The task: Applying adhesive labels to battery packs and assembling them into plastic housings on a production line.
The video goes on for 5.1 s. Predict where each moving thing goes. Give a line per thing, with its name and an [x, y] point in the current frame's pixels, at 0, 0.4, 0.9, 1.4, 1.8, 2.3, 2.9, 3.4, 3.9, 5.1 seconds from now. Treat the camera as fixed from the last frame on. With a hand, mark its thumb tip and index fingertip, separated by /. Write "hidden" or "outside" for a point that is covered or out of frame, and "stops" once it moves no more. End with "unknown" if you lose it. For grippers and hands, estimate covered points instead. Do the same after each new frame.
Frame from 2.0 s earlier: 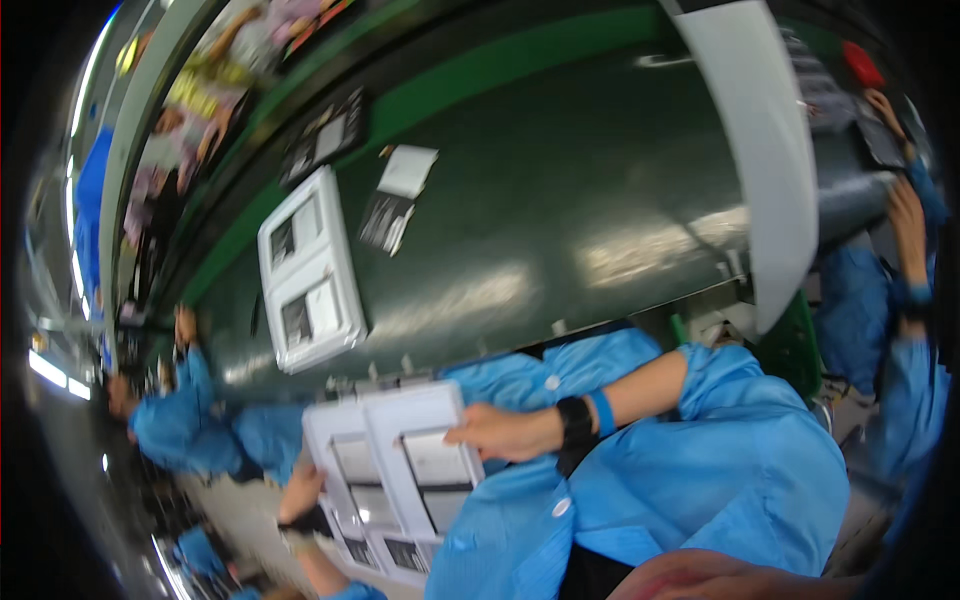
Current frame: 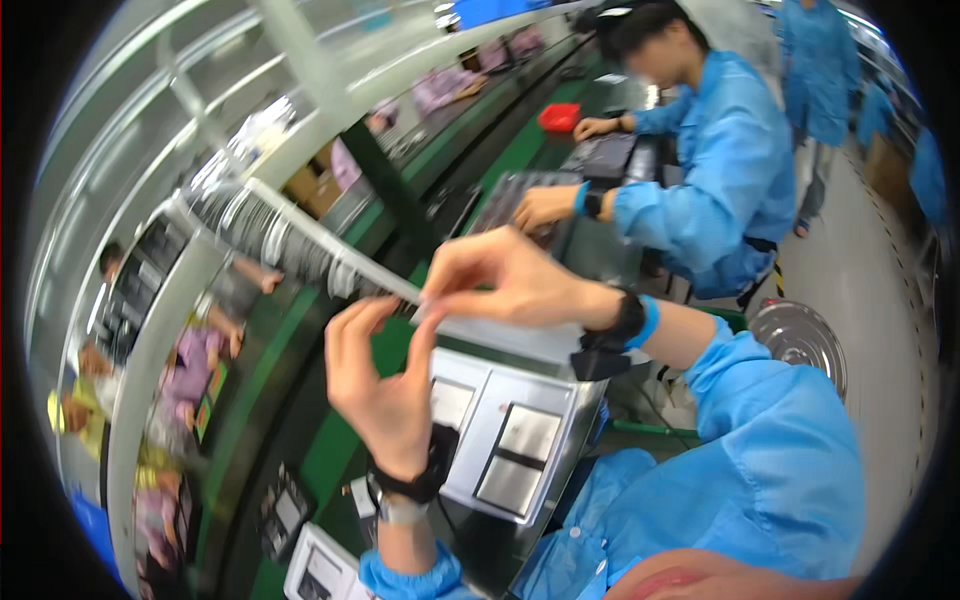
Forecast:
long label backing strip: [420, 300] [393, 356] [393, 364] [483, 263] [513, 279] stops
black barcode label: [357, 285] [325, 321] [339, 345] [319, 362] [383, 465] [401, 443] [412, 441] [416, 434] [424, 407] [437, 435]
left hand: [430, 313]/[398, 300] [369, 357]/[354, 348] [371, 380]/[366, 370] [284, 401]/[282, 392] [355, 425]/[336, 399] [363, 440]/[339, 418] [430, 472]/[416, 463] [428, 461]/[422, 469] [460, 473]/[441, 456] [456, 473]/[426, 465]
right hand: [444, 306]/[438, 299] [403, 363]/[393, 357] [401, 374]/[386, 372] [489, 239]/[475, 229] [413, 410]/[410, 419] [418, 427]/[421, 427] [420, 416]/[424, 417] [426, 408]/[429, 404] [430, 385]/[437, 383] [449, 412]/[455, 410]

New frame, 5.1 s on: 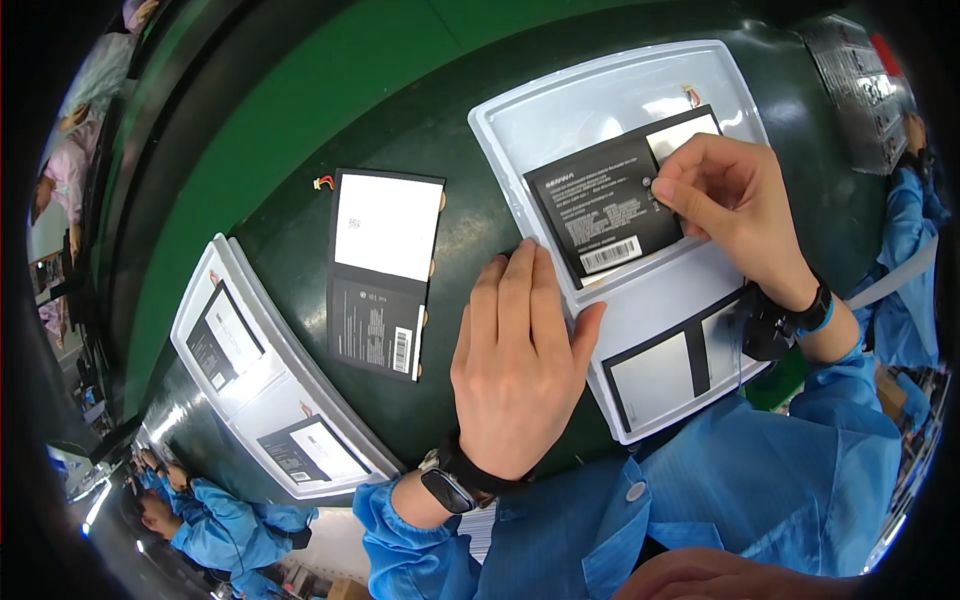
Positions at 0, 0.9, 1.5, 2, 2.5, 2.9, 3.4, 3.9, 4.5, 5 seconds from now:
black barcode label: [603, 210] [601, 211] [602, 213] [601, 212] [597, 208] [582, 207] [599, 200] stops
right hand: [657, 188]/[664, 189] [654, 192]/[663, 193] [654, 191]/[663, 192] [650, 191]/[660, 192] [671, 163]/[684, 165] [597, 327]/[564, 224] [650, 260]/[649, 134] [673, 296]/[662, 205] [697, 282]/[685, 218] unknown

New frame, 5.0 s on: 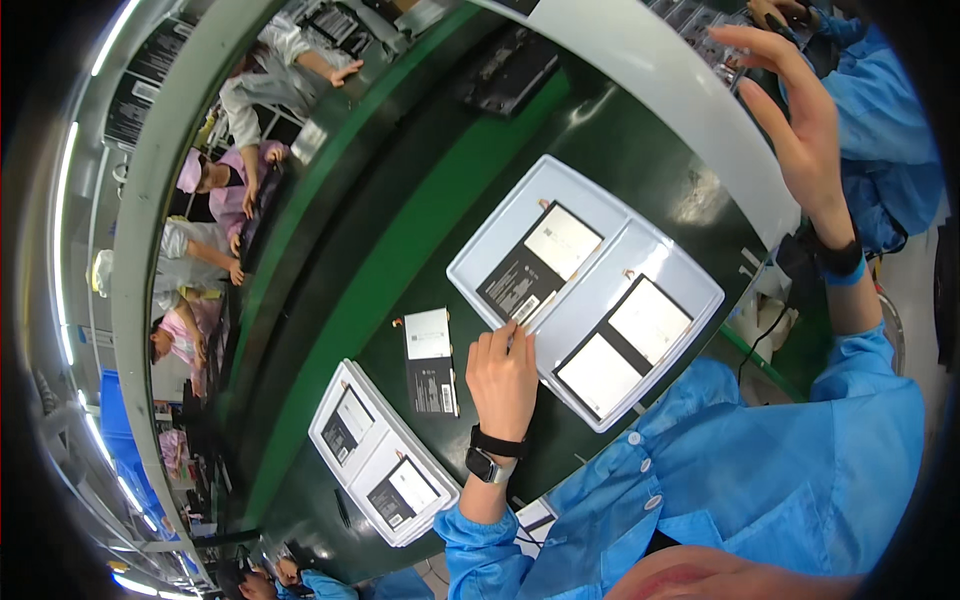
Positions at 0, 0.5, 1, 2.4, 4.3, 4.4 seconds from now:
long label backing strip: [690, 97] [610, 49] [529, 118] [719, 196] stops
black barcode label: hidden outside [344, 39] [584, 335] [668, 286] [672, 297]
left hand: [529, 337]/[520, 331] [533, 156]/[530, 116] [419, 71]/[381, 60] [529, 372]/[502, 330] [598, 344]/[564, 336] [597, 346]/[562, 337]
right hand: [749, 88]/[723, 41] outside [458, 57]/[423, 59] [614, 312]/[618, 308] [709, 270]/[704, 270] [709, 277]/[706, 277]

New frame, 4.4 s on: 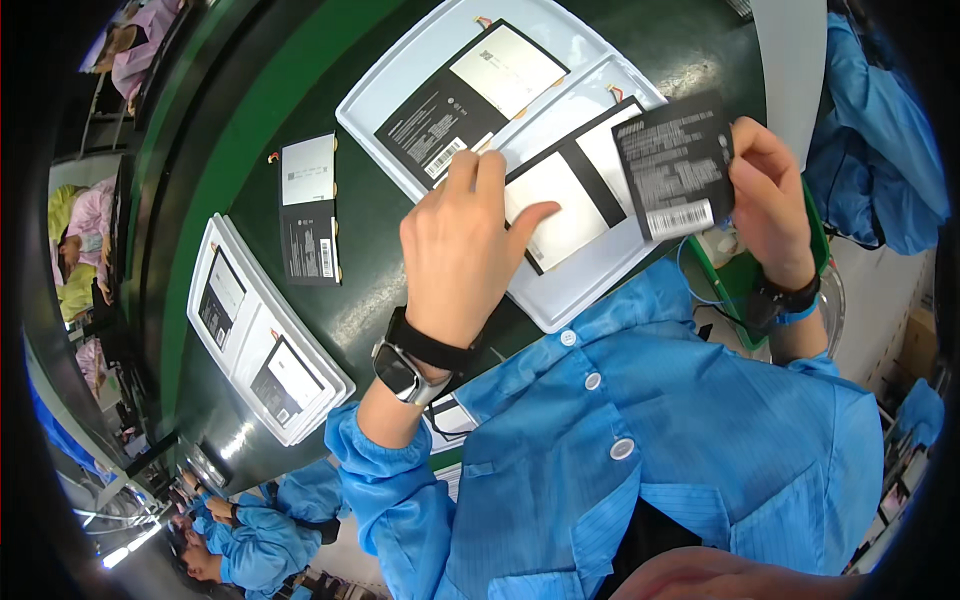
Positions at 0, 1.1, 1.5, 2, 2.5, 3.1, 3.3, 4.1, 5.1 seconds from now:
black barcode label: [677, 168] [577, 189] [564, 208] [563, 207] [554, 204] [555, 199] [555, 200] [549, 200] [545, 209]
left hand: [545, 206]/[498, 183] [526, 282]/[515, 238] [526, 286]/[511, 238] [523, 287]/[508, 229] [521, 291]/[523, 223] [535, 307]/[550, 261] [538, 307]/[548, 263] [534, 312]/[547, 264] [529, 312]/[546, 263]
right hand: [731, 163]/[724, 162] [623, 180]/[627, 185] [608, 196]/[612, 197] [607, 195]/[613, 196] [604, 196]/[611, 197] [598, 191]/[607, 195] [600, 183]/[612, 193] [604, 304]/[591, 191] [601, 255]/[573, 170]

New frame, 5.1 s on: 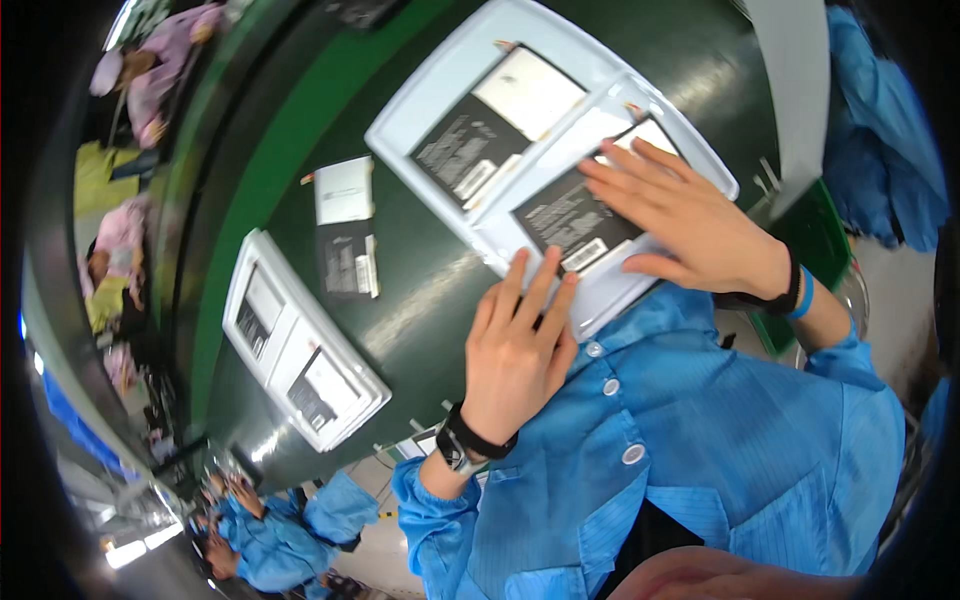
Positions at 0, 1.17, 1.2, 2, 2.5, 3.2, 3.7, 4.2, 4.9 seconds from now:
white plastic tray with two battery packs: [547, 162] [278, 330] [283, 334] [295, 334] stops
black barcode label: [470, 150] [238, 324] [244, 327] [257, 336] stops
black barcode label: [573, 222] [284, 375] [288, 377] [299, 384] stops
black and silver battery pack: [346, 225] [346, 225] [346, 225] [346, 225] [347, 192] [437, 195] [399, 207] [416, 206] [359, 208]
tan adhesive backing strips: hidden hidden hidden hidden hidden hidden [422, 132] [399, 157] [364, 199]
left hand: [559, 320]/[575, 274] [277, 404]/[261, 389] [278, 403]/[262, 389] [280, 430]/[273, 423] [377, 194]/[317, 199] [422, 184]/[423, 164] [369, 198]/[395, 180] [441, 187]/[389, 151] [379, 202]/[332, 173]
right hand: [627, 265]/[598, 184] [345, 326]/[302, 286] [341, 339]/[300, 302] [445, 375]/[418, 375] [434, 135]/[412, 134] [442, 115]/[443, 115] [444, 113]/[445, 121] [434, 183]/[435, 181] [435, 232]/[431, 227]

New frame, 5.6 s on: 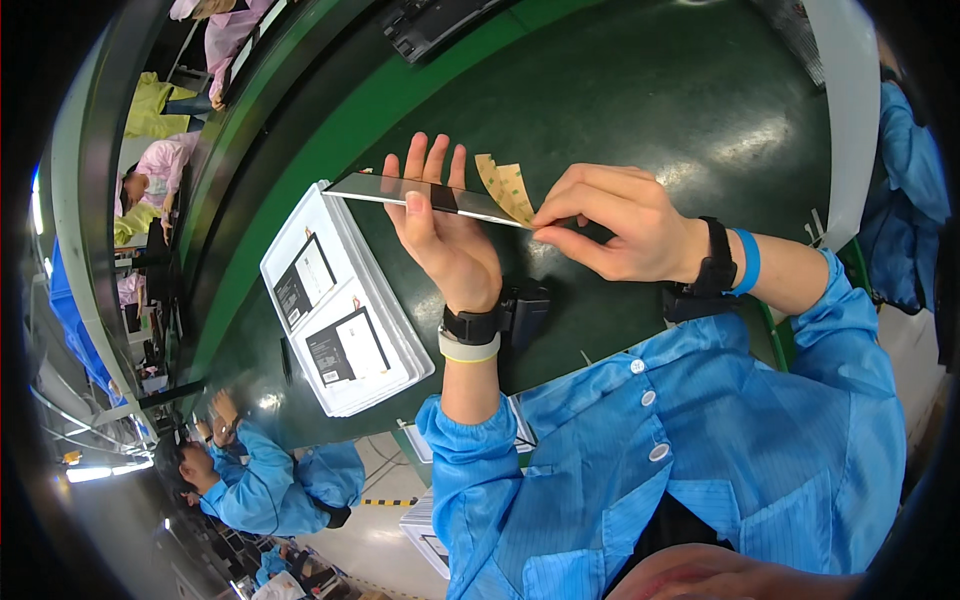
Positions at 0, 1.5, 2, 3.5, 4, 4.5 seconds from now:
black and silver battery pack: [430, 198] [582, 202] [474, 123] outside [430, 25] [431, 28]
left hand: [397, 193]/[401, 149] [608, 218]/[509, 92] [485, 175]/[441, 50] [435, 12]/[439, 15] [413, 88]/[365, 31] [409, 96]/[376, 35]
right hand: [548, 226]/[550, 220] [811, 286]/[821, 292] [512, 56]/[506, 40] outside outside outside

